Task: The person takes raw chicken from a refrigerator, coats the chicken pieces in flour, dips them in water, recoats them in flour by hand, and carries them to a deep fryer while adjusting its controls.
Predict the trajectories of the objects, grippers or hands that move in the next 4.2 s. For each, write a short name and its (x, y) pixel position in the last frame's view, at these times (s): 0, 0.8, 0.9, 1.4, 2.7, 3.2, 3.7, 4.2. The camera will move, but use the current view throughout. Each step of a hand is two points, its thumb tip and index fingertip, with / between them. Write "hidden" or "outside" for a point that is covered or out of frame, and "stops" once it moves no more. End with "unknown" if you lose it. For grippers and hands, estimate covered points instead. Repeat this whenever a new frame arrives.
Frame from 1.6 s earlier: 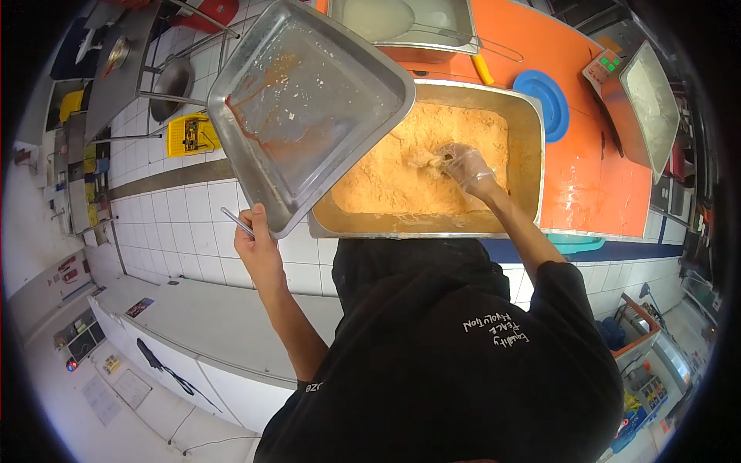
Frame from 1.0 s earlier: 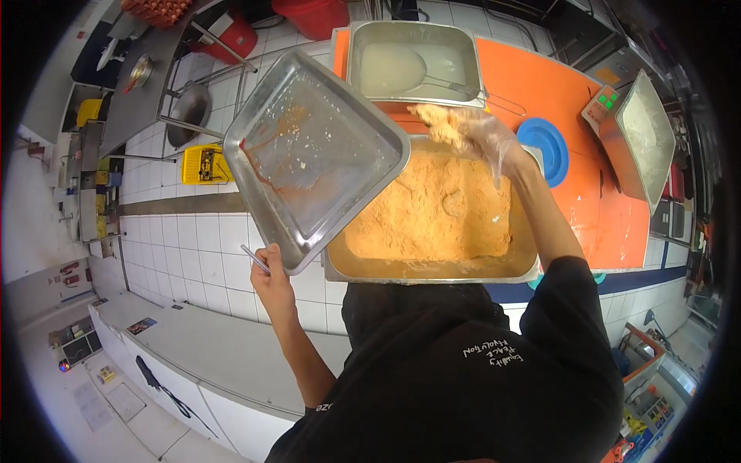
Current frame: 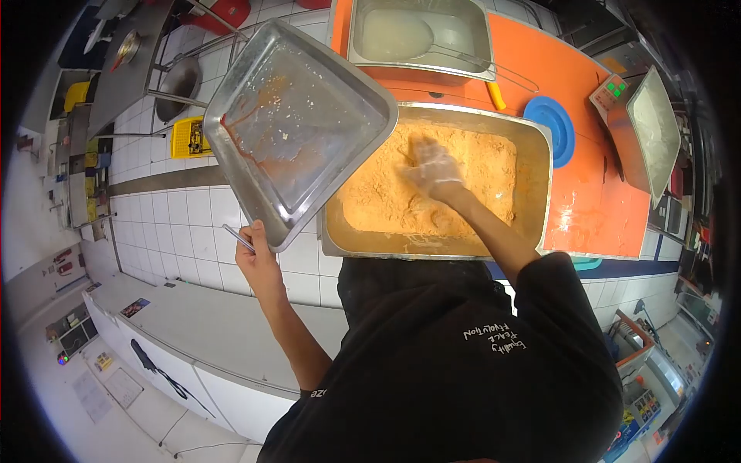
shallow steel tray: (295, 130) (299, 145) (299, 147) (303, 146) (307, 144) (304, 147) stops
flour-coated chicken pieces: (419, 156) (434, 167) (438, 164) (454, 170) (404, 163) (400, 163) (395, 170) (391, 167)
thin pen-like stick: (237, 236) (242, 250) stops
left hand: (256, 223)/(263, 238) (257, 234)/(267, 252) (257, 234)/(267, 253) (260, 236)/(266, 253) (259, 239)/(267, 253) (260, 237)/(267, 257) stops
right hand: (403, 170)/(415, 155) (446, 148)/(438, 145) (452, 148)/(443, 148) (451, 178)/(448, 169) (393, 162)/(395, 158) (398, 170)/(401, 164) (402, 174)/(394, 168) (391, 173)/(386, 170)

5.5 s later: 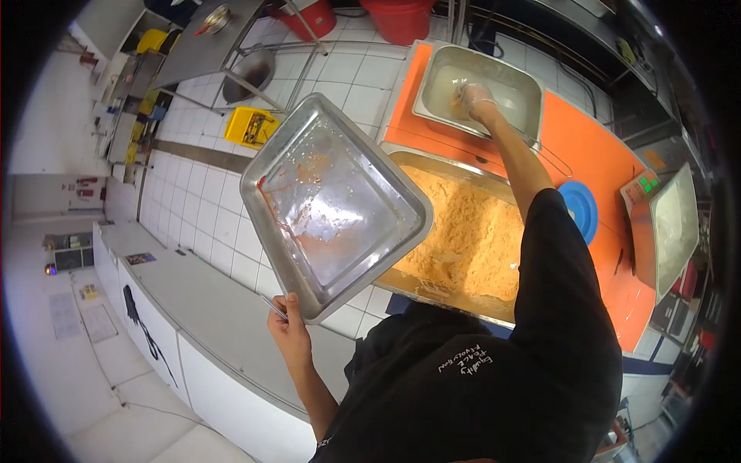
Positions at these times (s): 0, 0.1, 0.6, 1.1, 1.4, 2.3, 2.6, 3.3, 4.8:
shallow steel tray: (331, 208) (324, 216) (312, 215) (434, 118) (472, 117) (477, 130) (482, 124) stops
flour-coated chicken pieces: (462, 98) (459, 101) (470, 102) (433, 205) (429, 223) (413, 238) (445, 258) (430, 220) (443, 237)
thin pen-like stick: (274, 307) (273, 315) (262, 304) (338, 149) (398, 110) (406, 118) (329, 159) (323, 304) (333, 312)
left hand: (292, 293)/(295, 313) (288, 301)/(292, 321) (278, 292)/(281, 312) (358, 145)/(352, 159) (411, 120)/(401, 126) (424, 127)/(409, 125) (350, 157)/(344, 154) (336, 305)/(331, 305) (344, 316)/(340, 316)
right hand: (460, 96)/(460, 96) (454, 99)/(453, 99) (485, 98)/(479, 94) (442, 212)/(443, 198) (431, 239)/(439, 229) (410, 256)/(409, 241) (441, 263)/(464, 253) (429, 232)/(436, 214) (442, 231)/(445, 231)

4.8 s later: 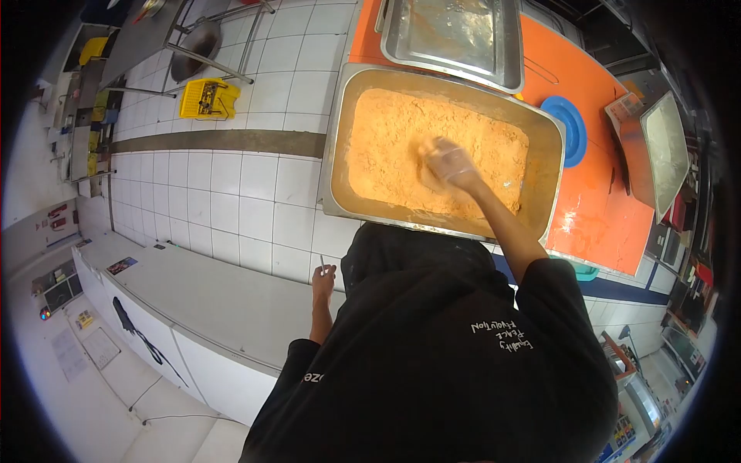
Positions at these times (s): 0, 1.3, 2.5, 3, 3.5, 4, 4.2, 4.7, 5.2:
flour-coated chicken pieces: (430, 156) (437, 164) (455, 175) (461, 179) (470, 161) (582, 340) (578, 377) (614, 391) (637, 374)
thin pen-like stick: (322, 264) (321, 245) (295, 245) (296, 236) (318, 243) hidden hidden hidden hidden
left hand: (334, 266)/(330, 267) (334, 250)/(331, 250) (305, 248)/(302, 247) (306, 243)/(303, 241) (327, 250)/(323, 250) (413, 273)/(403, 276) (463, 294)/(458, 291) (561, 311)/(556, 310) (619, 309)/(616, 308)
right hand: (427, 148)/(430, 150) (434, 167)/(436, 163) (454, 175)/(457, 174) (461, 173)/(454, 163) (485, 146)/(471, 130) (593, 340)/(589, 319) (586, 378)/(586, 361) (619, 395)/(621, 382) (640, 376)/(641, 369)

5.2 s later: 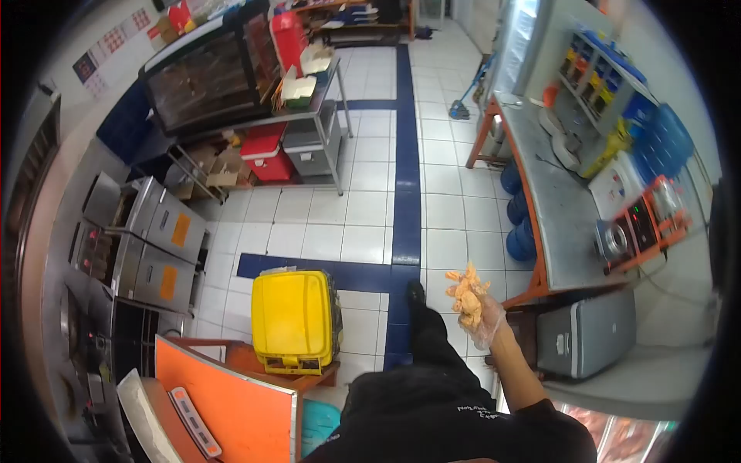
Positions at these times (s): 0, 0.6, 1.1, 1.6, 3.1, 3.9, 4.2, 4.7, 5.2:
flour-coated chicken pieces: (468, 296) (298, 137) (208, 136) (153, 160) (106, 199) (99, 204) (99, 198) (103, 194) (108, 187)
red-handled wire fryer basket: hidden (92, 257) (92, 257) (92, 257) (93, 266) (108, 272) stops
left hand: (351, 386)/(355, 386) (361, 312)/(365, 309) (271, 272)/(276, 269) (189, 253)/(192, 258) (86, 264)/(90, 266) (102, 281)/(104, 284) (102, 350)/(106, 354) (104, 346)/(107, 347) (100, 337)/(98, 341)
right hand: (475, 279)/(457, 275) (294, 126)/(287, 136) (204, 130)/(201, 138) (150, 157)/(150, 164) (104, 194)/(105, 195) (97, 199)/(96, 205) (97, 197)/(98, 196) (99, 189)/(101, 191) (105, 185)/(107, 185)

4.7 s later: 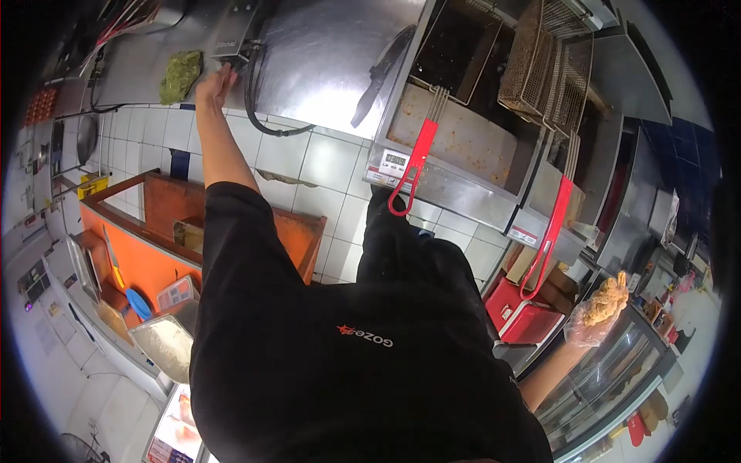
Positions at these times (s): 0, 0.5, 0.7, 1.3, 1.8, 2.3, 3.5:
flour-coated chicken pieces: (606, 301) (602, 311) (594, 315) (559, 313) (487, 282) (434, 223) (447, 214)
steel fryer cabinet door: hidden hidden hidden (442, 197) (379, 229) (366, 226) (366, 226)
left hand: (228, 65)/(230, 69) (233, 81)/(217, 78) (282, 176)/(277, 177) (467, 208)/(464, 202) (392, 260)/(374, 266) (399, 222)/(395, 219) (415, 144)/(414, 144)
right hand: (619, 309)/(621, 286) (612, 311)/(616, 292) (598, 316)/(610, 303) (565, 312)/(562, 301) (491, 279)/(486, 268) (435, 220)/(431, 212) (450, 211)/(446, 204)

